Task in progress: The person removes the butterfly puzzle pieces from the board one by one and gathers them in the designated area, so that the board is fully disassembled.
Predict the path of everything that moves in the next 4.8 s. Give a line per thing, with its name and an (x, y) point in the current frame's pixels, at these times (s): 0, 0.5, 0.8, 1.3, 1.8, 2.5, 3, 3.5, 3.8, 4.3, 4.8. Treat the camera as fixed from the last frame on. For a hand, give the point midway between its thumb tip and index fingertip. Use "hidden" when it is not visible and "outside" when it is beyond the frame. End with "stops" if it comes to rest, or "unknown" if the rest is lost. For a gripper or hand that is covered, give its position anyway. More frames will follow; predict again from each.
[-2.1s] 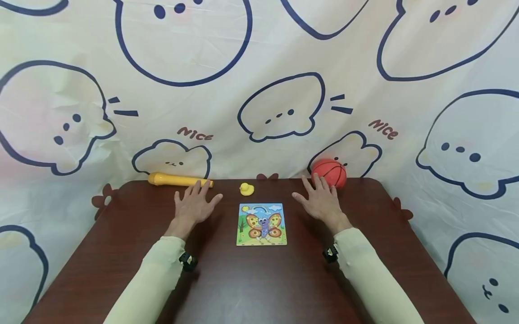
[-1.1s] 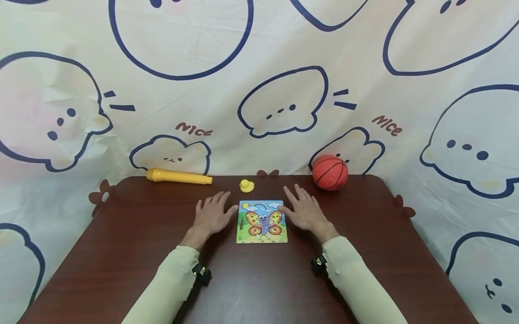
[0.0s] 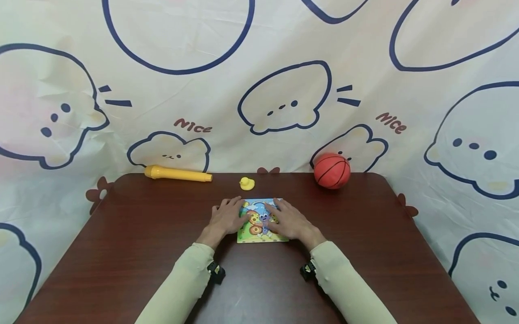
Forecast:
sun corner puzzle piece: (248, 206) (248, 206) (248, 206) (248, 205) (247, 205) (239, 202) (224, 203) (206, 203) (198, 205) (190, 206) (189, 207)
left hand: (243, 207) (242, 208) (242, 208) (242, 208) (243, 206) (233, 198) (216, 198) (197, 199) (188, 199) (181, 200) (179, 199)

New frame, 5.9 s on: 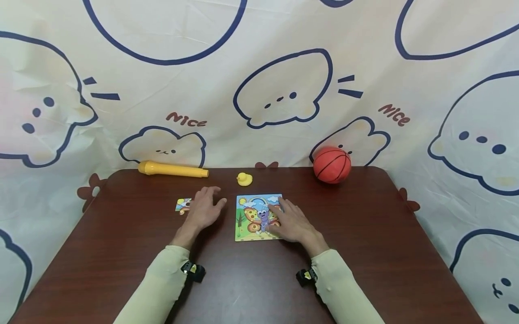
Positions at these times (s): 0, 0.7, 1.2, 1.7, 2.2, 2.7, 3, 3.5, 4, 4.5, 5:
blue sky puzzle piece: (259, 201) (259, 201) (259, 201) (259, 201) (259, 201) (260, 200) (259, 201) (248, 200) (227, 196) (214, 201) (208, 202)
left hand: (217, 194) (242, 203) (247, 206) (248, 206) (249, 205) (252, 201) (251, 199) (237, 195) (217, 192) (203, 194) (197, 197)

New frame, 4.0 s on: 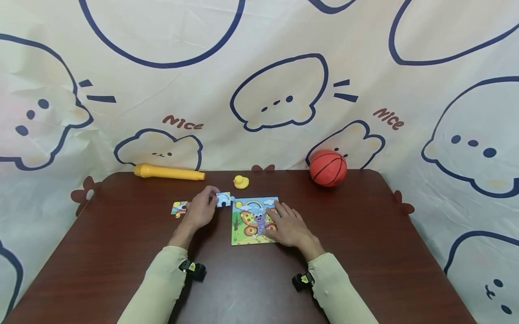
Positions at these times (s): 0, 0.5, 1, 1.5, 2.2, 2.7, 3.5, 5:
blue sky puzzle piece: (224, 199) (211, 204) (205, 205) (203, 206) stops
left hand: (213, 195) (200, 197) (193, 200) (193, 199) (225, 202) (238, 205) (258, 211) (261, 208)

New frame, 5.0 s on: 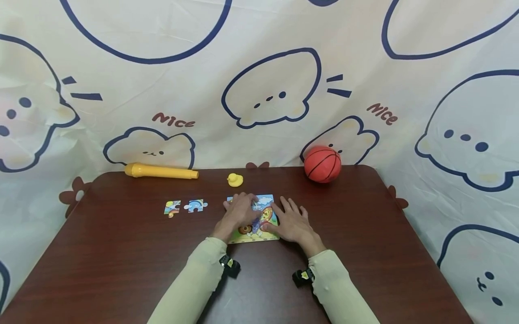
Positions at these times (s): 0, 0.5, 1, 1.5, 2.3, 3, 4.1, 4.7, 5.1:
cloud corner puzzle piece: (266, 201) (257, 202) (234, 203) (223, 204) (217, 204) stops
left hand: (255, 206) (247, 207) (226, 205) (213, 205) (210, 205) (220, 210) (230, 219) stops

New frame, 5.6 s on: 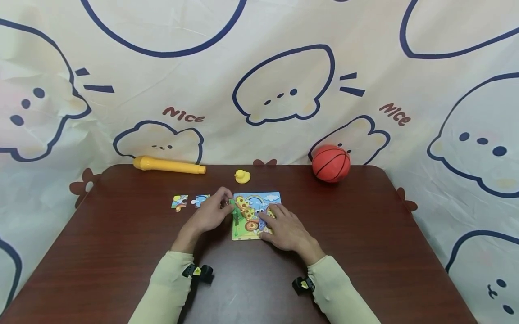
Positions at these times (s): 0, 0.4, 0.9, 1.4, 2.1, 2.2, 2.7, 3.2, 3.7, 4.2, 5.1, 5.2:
green and yellow wing puzzle piece: (240, 206) (230, 203) (210, 206) (189, 206) (178, 217) stops
left hand: (228, 202) (218, 200) (198, 202) (177, 202) (167, 212) (166, 213) (164, 210) (195, 204) (226, 214) (243, 214) (250, 214) (250, 214)

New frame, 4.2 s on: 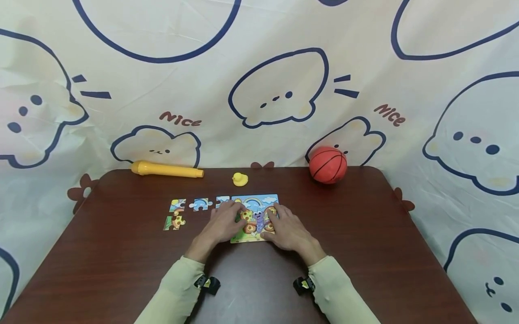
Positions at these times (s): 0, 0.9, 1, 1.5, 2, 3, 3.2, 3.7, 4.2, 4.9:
purple butterfly face puzzle piece: (257, 216) (257, 216) (257, 216) (255, 215) (257, 214) (230, 213) (222, 211) (205, 213) (198, 222) (198, 221)
left hand: (241, 217) (248, 217) (248, 217) (247, 217) (248, 211) (219, 206) (211, 205) (194, 207) (190, 214) (190, 212)

